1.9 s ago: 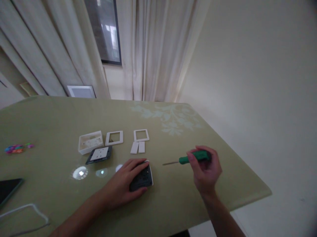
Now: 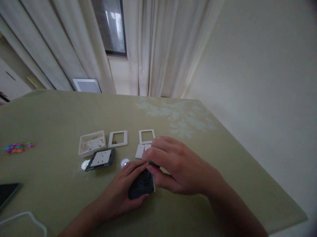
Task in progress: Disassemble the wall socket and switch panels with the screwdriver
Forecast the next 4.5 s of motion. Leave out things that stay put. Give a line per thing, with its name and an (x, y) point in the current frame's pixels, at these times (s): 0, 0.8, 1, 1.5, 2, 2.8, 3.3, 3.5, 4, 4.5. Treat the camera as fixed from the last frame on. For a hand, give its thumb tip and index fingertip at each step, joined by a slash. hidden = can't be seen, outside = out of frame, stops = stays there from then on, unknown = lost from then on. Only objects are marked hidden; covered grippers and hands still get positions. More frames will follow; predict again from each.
green-handled screwdriver: (153, 165) (160, 166) (161, 162) (161, 163) (159, 164) (161, 163) (158, 162) (156, 167) (156, 158) (154, 160)
left hand: (143, 191)/(150, 166) (143, 187)/(149, 164) (144, 187)/(150, 164) (141, 186)/(150, 165) (141, 188)/(151, 165) (142, 189)/(150, 166) (142, 190)/(150, 165) (144, 191)/(149, 167) (152, 169)/(151, 170) (153, 170)/(150, 166)
right hand: (147, 164)/(148, 164) (151, 170)/(156, 169) (151, 162)/(160, 159) (151, 160)/(159, 157) (154, 158)/(155, 154) (151, 163)/(155, 159) (152, 162)/(152, 154) (150, 167)/(146, 158) (143, 162)/(142, 147) (141, 163)/(145, 152)

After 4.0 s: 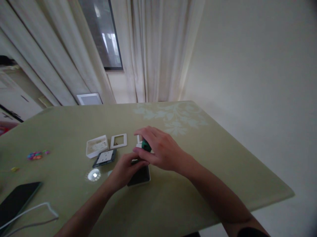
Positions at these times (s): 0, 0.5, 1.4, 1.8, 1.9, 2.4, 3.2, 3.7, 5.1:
green-handled screwdriver: (145, 146) (145, 149) (146, 149) (149, 144) (151, 143) (150, 140) (149, 145) (150, 146) (149, 148)
dark square switch mechanism: (139, 173) (140, 174) (140, 174) (137, 171) (137, 172) (152, 167) (152, 167) (152, 167) (155, 167)
white square switch back box: (139, 176) (140, 177) (140, 178) (138, 174) (138, 175) (152, 169) (153, 169) (153, 169) (156, 168)
left hand: (147, 160)/(147, 162) (148, 161)/(146, 159) (149, 161)/(148, 161) (141, 182)/(144, 159) (140, 184)/(143, 159) (152, 177)/(152, 157) (154, 178)/(153, 158) (153, 178)/(153, 160) (154, 176)/(154, 156)
right hand: (135, 150)/(134, 139) (134, 151)/(138, 143) (133, 152)/(137, 140) (141, 144)/(140, 137) (144, 139)/(142, 133) (143, 140)/(142, 135) (147, 148)/(139, 141) (150, 149)/(141, 140) (143, 148)/(145, 147)

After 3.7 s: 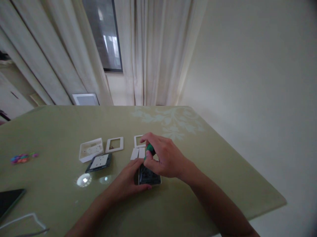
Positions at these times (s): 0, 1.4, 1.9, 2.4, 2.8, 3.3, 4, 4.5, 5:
left hand: (149, 185)/(150, 166) (151, 183)/(152, 162) (152, 184)/(152, 161) (152, 184)/(151, 162) (153, 185)/(153, 161) (152, 184)/(152, 162) (153, 163)/(150, 163) stops
right hand: (149, 155)/(140, 145) (142, 154)/(143, 153) (144, 152)/(147, 152) (144, 151)/(146, 150) (146, 150)/(146, 149) (143, 152)/(141, 148) (141, 153)/(141, 147) (141, 152)/(139, 144) (140, 151)/(139, 142)

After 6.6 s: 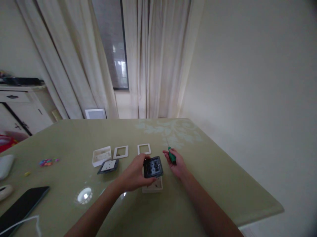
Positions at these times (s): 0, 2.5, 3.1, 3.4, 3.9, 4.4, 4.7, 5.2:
green-handled screwdriver: hidden (159, 161) (178, 149) (178, 148) (177, 148) (172, 150) (168, 151) (174, 147)
dark square switch mechanism: (153, 167) (146, 164) (169, 149) (170, 149) (170, 148) (163, 154) (160, 156) (167, 151)
left hand: (154, 179)/(152, 161) (144, 160)/(145, 151) (148, 142)/(147, 146) (152, 144)/(150, 141) (150, 142)/(149, 143) (156, 193)/(161, 172) (154, 197)/(161, 175) (154, 196)/(159, 172)

